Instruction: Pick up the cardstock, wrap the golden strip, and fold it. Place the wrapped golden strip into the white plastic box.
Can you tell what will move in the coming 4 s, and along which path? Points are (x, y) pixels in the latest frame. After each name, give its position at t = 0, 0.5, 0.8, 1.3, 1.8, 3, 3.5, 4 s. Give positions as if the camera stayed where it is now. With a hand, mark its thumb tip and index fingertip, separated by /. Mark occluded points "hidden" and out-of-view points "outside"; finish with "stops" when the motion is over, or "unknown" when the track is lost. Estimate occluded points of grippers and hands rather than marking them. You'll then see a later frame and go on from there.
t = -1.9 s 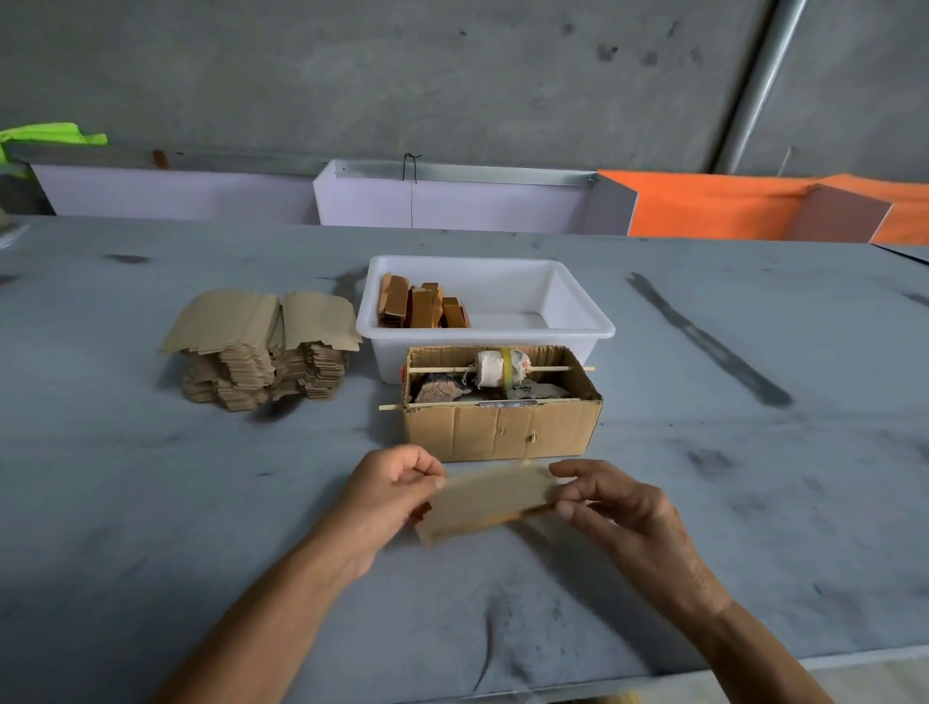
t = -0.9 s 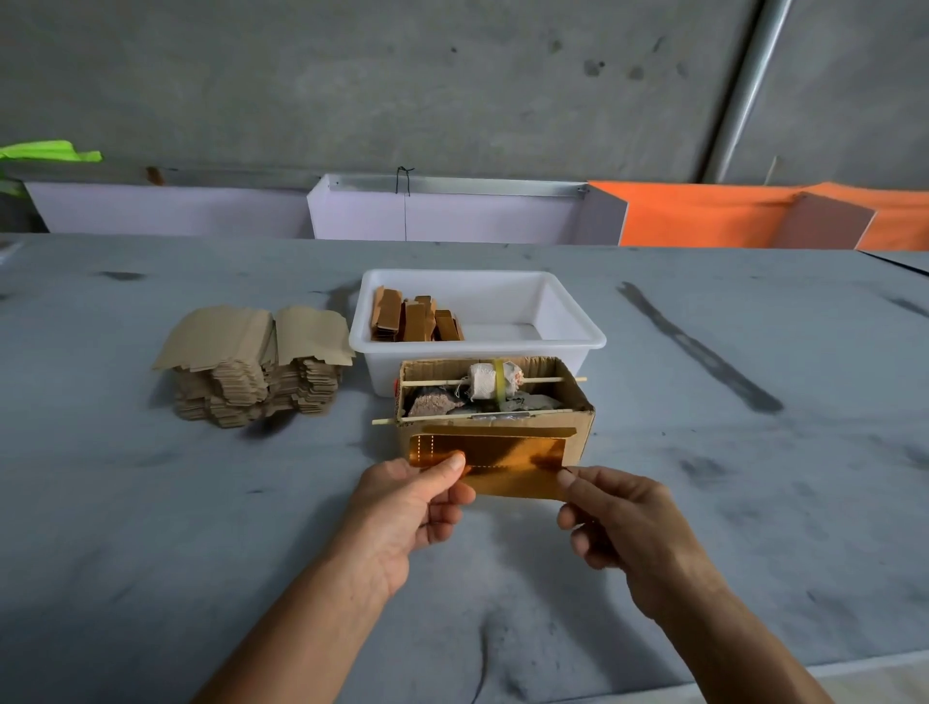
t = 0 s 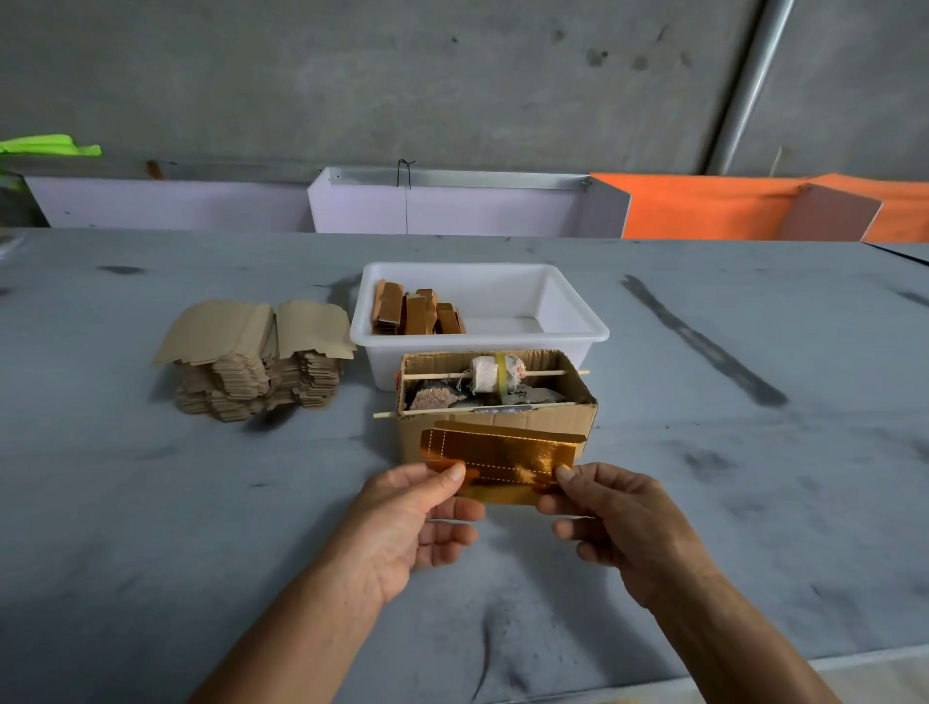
gold foil cardstock blank: (502, 459) (492, 460) (491, 465) (486, 470) (491, 466) (497, 495) (492, 496) (485, 494)
left hand: (471, 468)/(471, 477) (468, 464)/(463, 474) (468, 474)/(459, 485) (465, 481)/(438, 452) (490, 488)/(467, 461) (473, 485)/(460, 455) (472, 498)/(451, 449) (463, 499)/(455, 470)
right hand: (557, 467)/(544, 488) (544, 479)/(535, 498) (547, 484)/(540, 496) (541, 483)/(570, 453) (524, 488)/(554, 445) (516, 521)/(531, 507) (517, 527)/(526, 506) (514, 527)/(520, 500)

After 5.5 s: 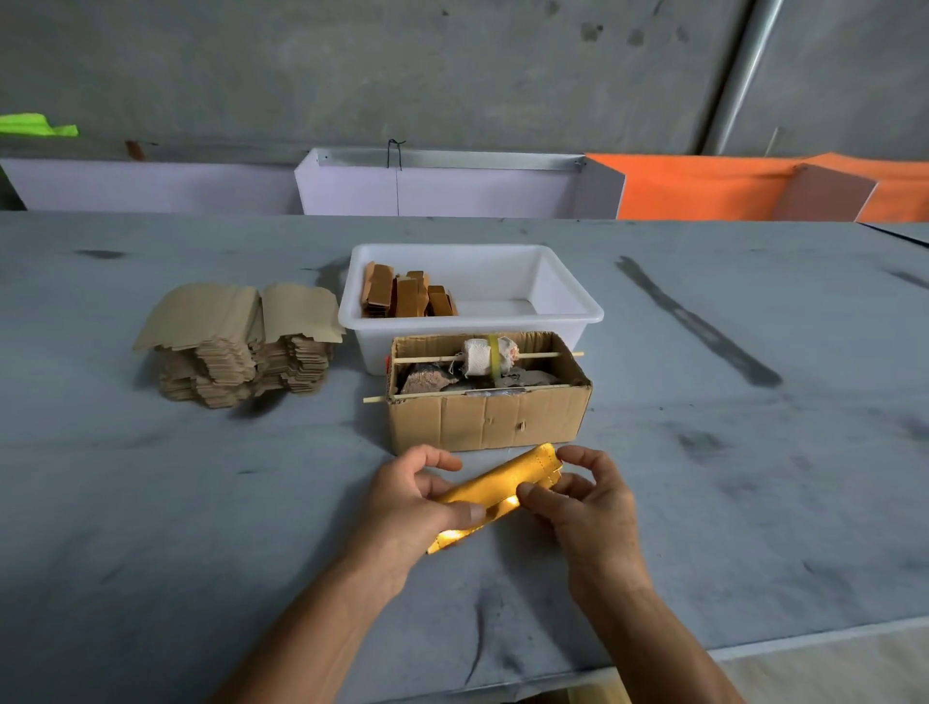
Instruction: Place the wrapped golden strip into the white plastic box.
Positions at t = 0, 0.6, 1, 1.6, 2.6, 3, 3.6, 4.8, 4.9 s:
gold foil cardstock blank: (495, 492) (499, 470) (489, 472) (479, 452) (471, 444) (470, 433) stops
left hand: (480, 516)/(465, 469) (479, 492)/(450, 455) (462, 482)/(431, 448) (471, 465)/(463, 466) (468, 455)/(466, 455) (467, 444)/(466, 445) (467, 443)/(464, 450) (469, 444)/(465, 442) (469, 444)/(465, 440)
right hand: (516, 485)/(546, 449) (523, 478)/(539, 476) (504, 491)/(521, 473) (491, 477)/(506, 464) (504, 463)/(505, 457) (527, 434)/(523, 436) (503, 355)/(523, 368) (500, 385)/(510, 379) (502, 383)/(510, 373)

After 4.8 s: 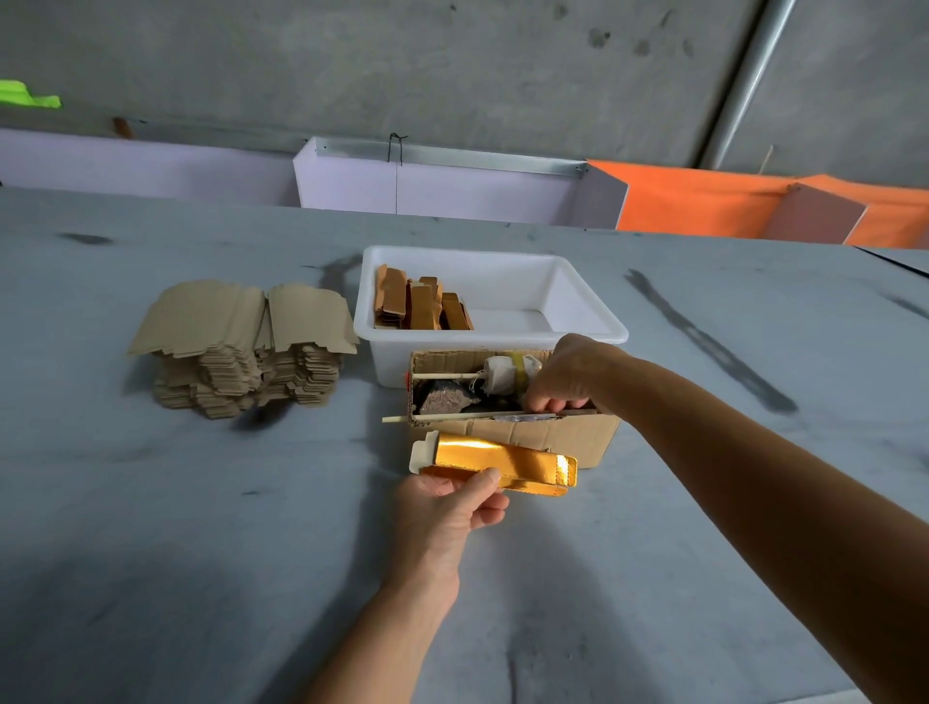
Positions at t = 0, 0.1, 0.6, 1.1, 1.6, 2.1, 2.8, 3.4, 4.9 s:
left hand: (495, 472)/(492, 470) (495, 472)/(493, 469) (497, 468)/(490, 466) (502, 461)/(496, 459) (499, 452)/(490, 454) (498, 451)/(488, 456) (498, 450)/(482, 450) (497, 451)/(482, 450) (499, 460)/(495, 458)
right hand: (527, 407)/(540, 403) (530, 406)/(540, 397) (527, 410)/(537, 402) (533, 395)/(544, 394) (527, 402)/(533, 399) (526, 414)/(538, 419) (524, 419)/(522, 440) (524, 421)/(526, 446) (525, 446)/(524, 470)

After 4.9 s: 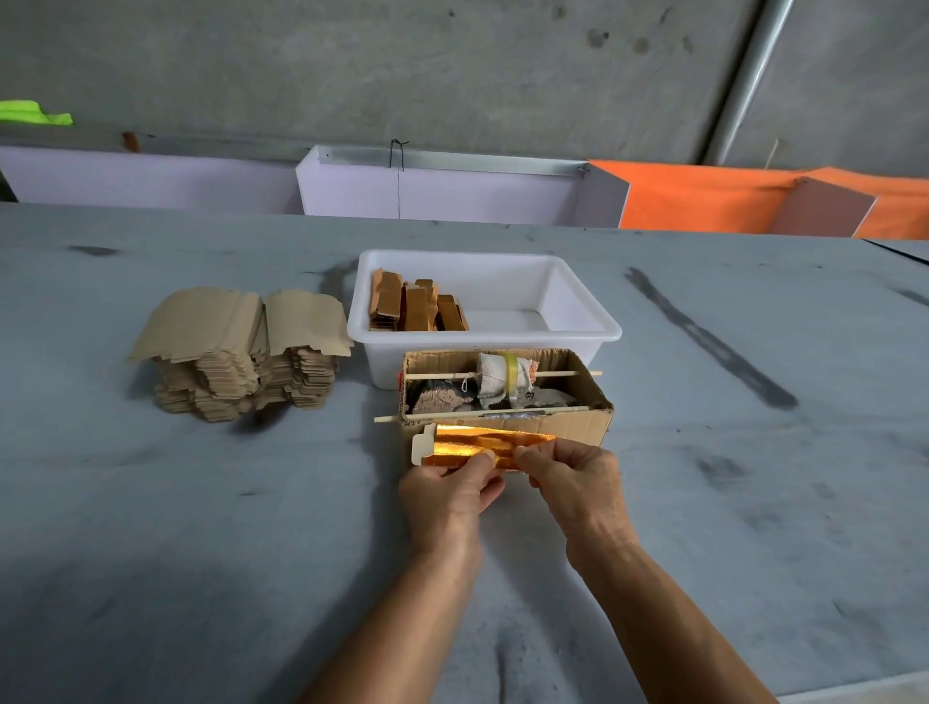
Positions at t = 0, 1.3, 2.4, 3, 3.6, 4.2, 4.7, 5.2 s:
gold foil cardstock blank: (485, 446) (496, 464) (500, 464) (499, 463) (498, 462) (487, 458) (493, 453) (496, 460)
left hand: (491, 458)/(487, 457) (500, 477)/(501, 477) (504, 472)/(502, 466) (503, 470)/(500, 461) (511, 471)/(496, 462) (493, 464)/(487, 458) (497, 453)/(478, 447) (497, 460)/(472, 453)
right hand: (516, 445)/(514, 468) (504, 482)/(502, 503) (503, 486)/(523, 512) (505, 492)/(518, 505) (503, 491)/(516, 505) (494, 485)/(500, 500) (493, 476)/(499, 501) (498, 486)/(497, 496)

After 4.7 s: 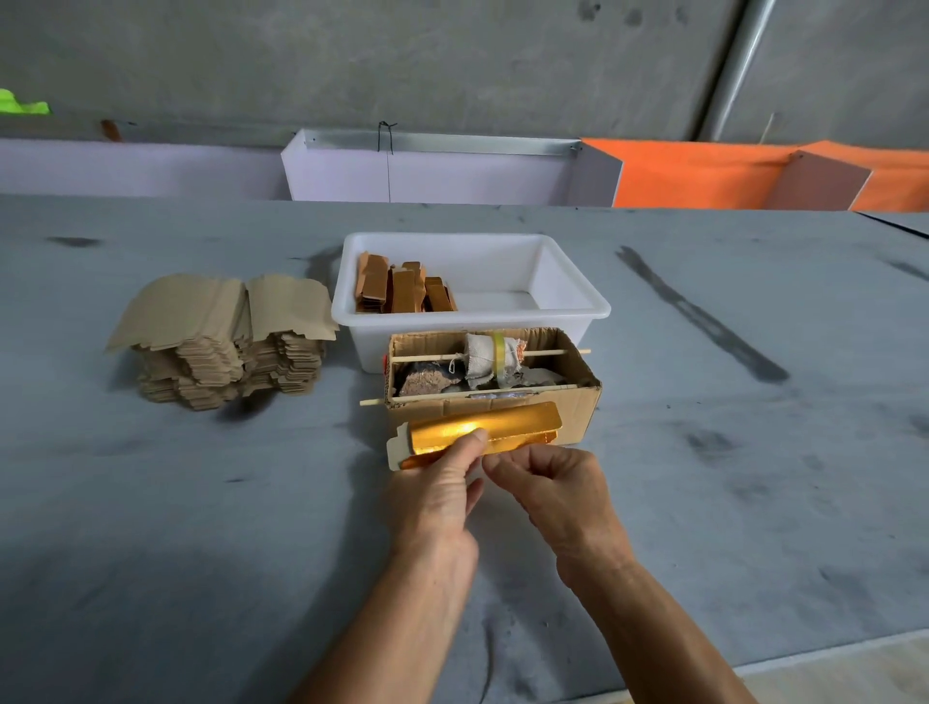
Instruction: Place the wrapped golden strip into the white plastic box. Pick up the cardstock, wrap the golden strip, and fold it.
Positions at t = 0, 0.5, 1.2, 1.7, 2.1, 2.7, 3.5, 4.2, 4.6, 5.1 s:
gold foil cardstock blank: (479, 433) (482, 439) (497, 443) (493, 442) (508, 446) (496, 447) (472, 394) (458, 271) (439, 283) (434, 297)
left hand: (484, 432)/(464, 427) (484, 439)/(459, 434) (503, 445)/(482, 444) (499, 438)/(483, 433) (483, 457)/(470, 463) (450, 452)/(447, 444) (410, 352)/(411, 357) (401, 363)/(413, 355) (403, 340)/(417, 332) (389, 345)/(405, 339)
right hand: (479, 455)/(486, 479) (483, 464)/(483, 474) (501, 454)/(527, 491) (492, 462)/(513, 486) (491, 465)/(508, 471) (519, 455)/(541, 461) (502, 394)/(497, 401) (476, 280)/(478, 283) (471, 285)/(469, 282) (455, 295)/(452, 299)

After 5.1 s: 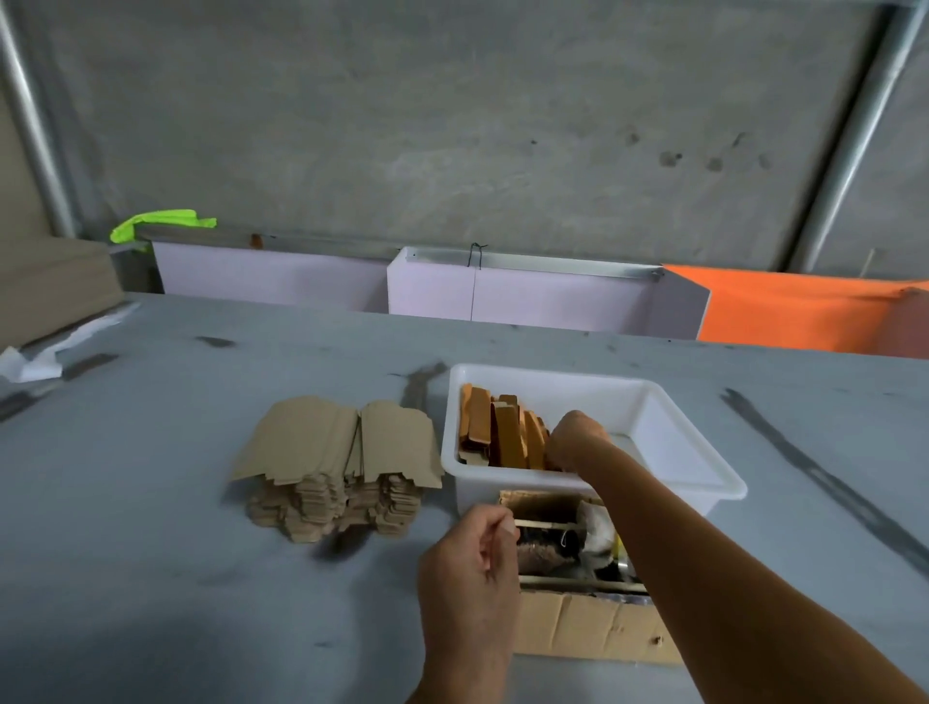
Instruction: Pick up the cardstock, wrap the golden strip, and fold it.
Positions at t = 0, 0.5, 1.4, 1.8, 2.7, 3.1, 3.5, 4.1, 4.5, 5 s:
gold foil cardstock blank: (399, 441) (396, 440) (389, 440) (467, 384) (607, 652) outside outside outside stops
left hand: (508, 517)/(529, 516) (464, 527)/(477, 530) (415, 544)/(424, 530) (423, 490)/(401, 478) (534, 650)/(560, 634) outside outside outside outside outside
right hand: (560, 442)/(559, 449) (392, 484)/(402, 433) (413, 425)/(411, 435) (519, 391)/(508, 407) (682, 679)/(693, 700) outside outside outside outside outside

